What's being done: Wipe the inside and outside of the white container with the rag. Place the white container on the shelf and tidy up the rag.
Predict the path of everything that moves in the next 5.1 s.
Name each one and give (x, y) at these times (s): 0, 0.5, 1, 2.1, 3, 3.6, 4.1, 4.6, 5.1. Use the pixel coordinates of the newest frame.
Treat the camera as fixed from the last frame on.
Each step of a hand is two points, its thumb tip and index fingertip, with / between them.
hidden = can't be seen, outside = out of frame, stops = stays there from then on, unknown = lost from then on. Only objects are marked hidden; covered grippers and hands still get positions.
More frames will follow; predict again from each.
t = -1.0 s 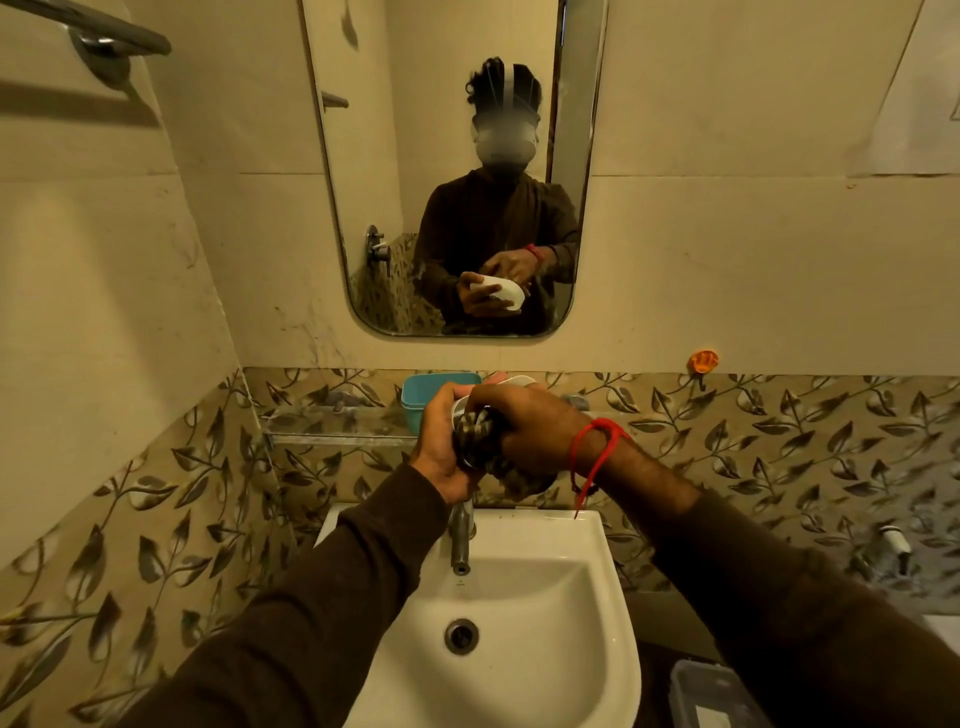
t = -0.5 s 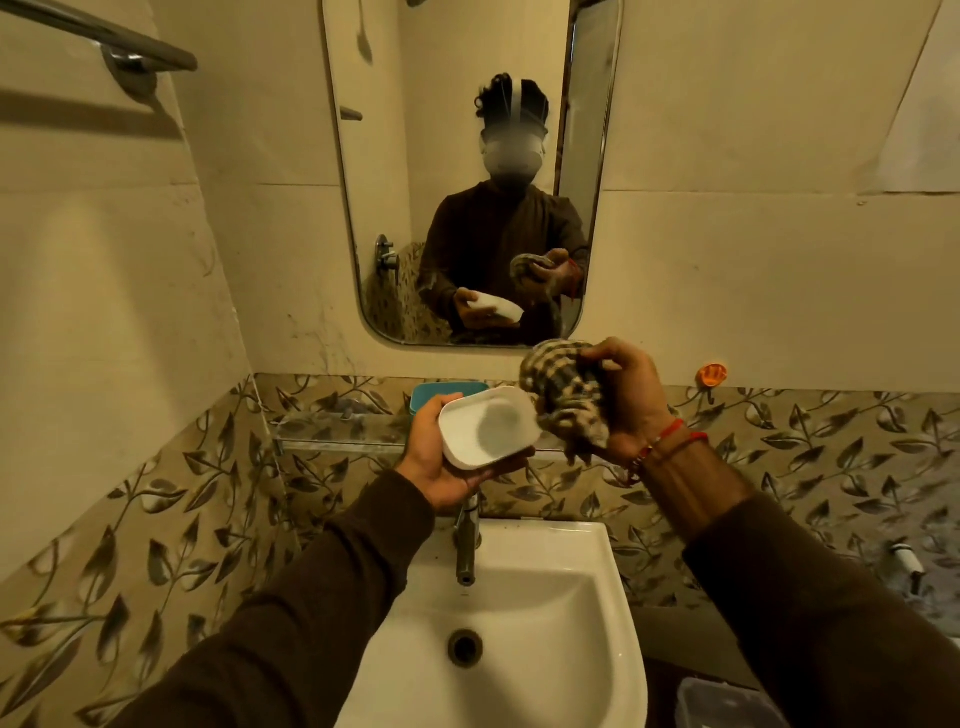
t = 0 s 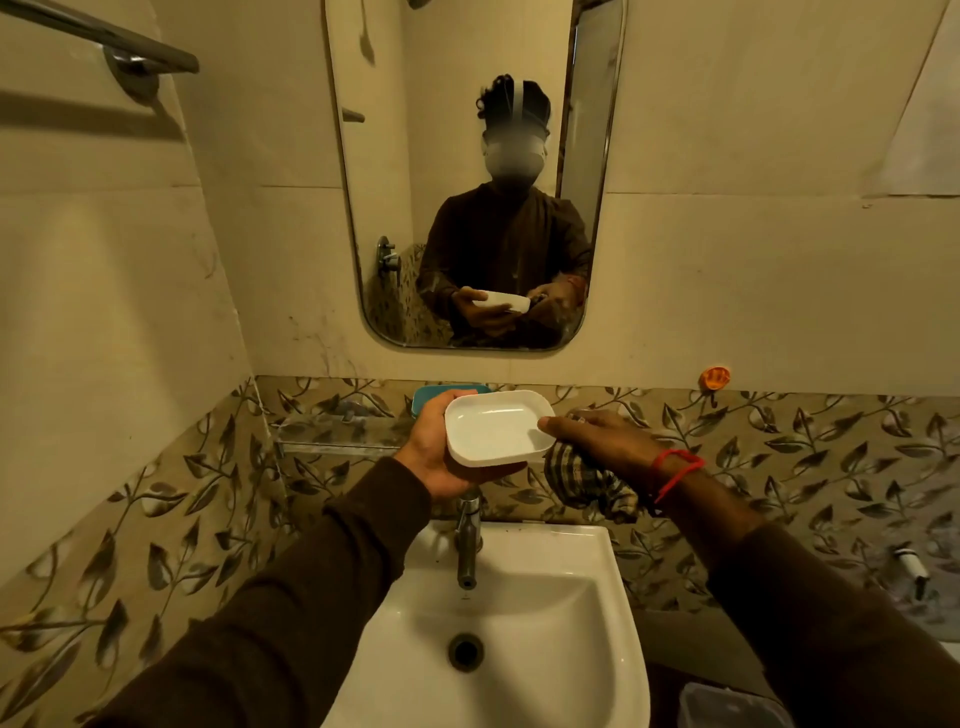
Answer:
white plastic container: (499, 428) (545, 401) (546, 423) stops
checkered rag: (585, 479) (613, 448) (600, 449) (535, 495) (490, 365) (463, 381) (479, 398) (436, 441) (381, 514)
left hand: (474, 395)/(510, 407) (546, 432)/(519, 358) (532, 437)/(527, 395) (539, 478)/(523, 448) (464, 330)/(466, 316) (458, 365)/(459, 337) (462, 384)/(476, 339) (425, 444)/(428, 410) (356, 522)/(375, 490)
right hand: (545, 412)/(555, 441) (582, 393)/(588, 421) (577, 408)/(590, 428) (542, 440)/(548, 442) (518, 322)/(533, 327) (488, 362)/(493, 359) (497, 373)/(492, 365) (462, 428)/(457, 401) (407, 502)/(396, 494)

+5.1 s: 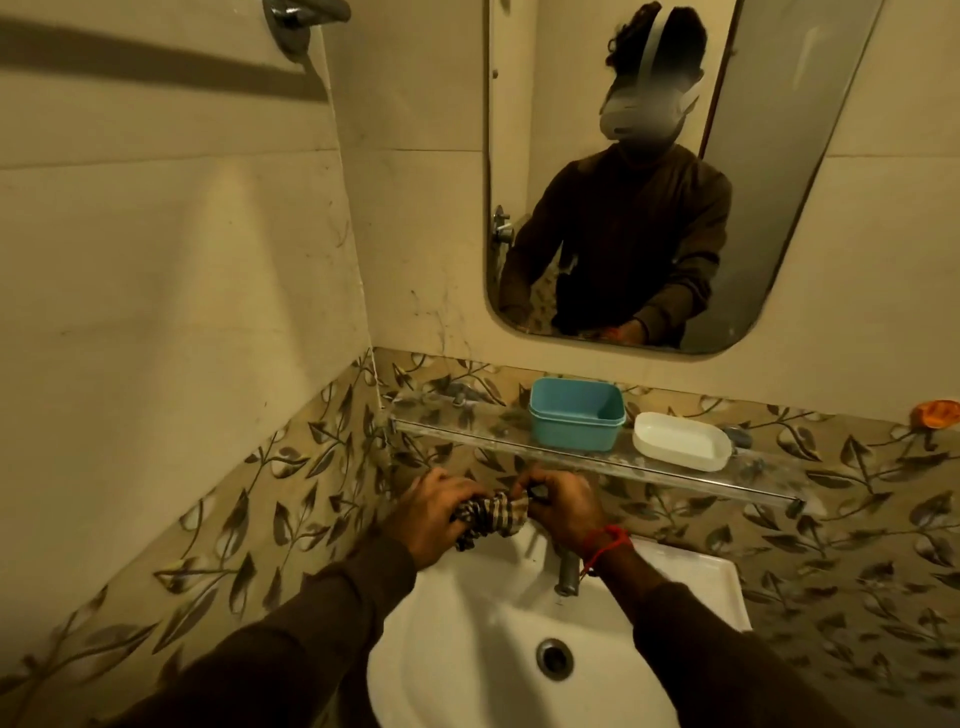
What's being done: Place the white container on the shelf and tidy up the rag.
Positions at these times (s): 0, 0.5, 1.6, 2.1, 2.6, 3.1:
checkered rag: (492, 515) (481, 505) (470, 515) stops
left hand: (464, 516)/(487, 487) (464, 519)/(469, 500) (456, 534)/(460, 502) (456, 523)/(454, 500) (467, 536)/(450, 500) (448, 535)/(435, 487)
right hand: (521, 507)/(511, 498) (502, 512)/(490, 503) (485, 506)/(475, 509) (483, 511)/(476, 508) (491, 539)/(481, 506) (496, 543)/(487, 510)

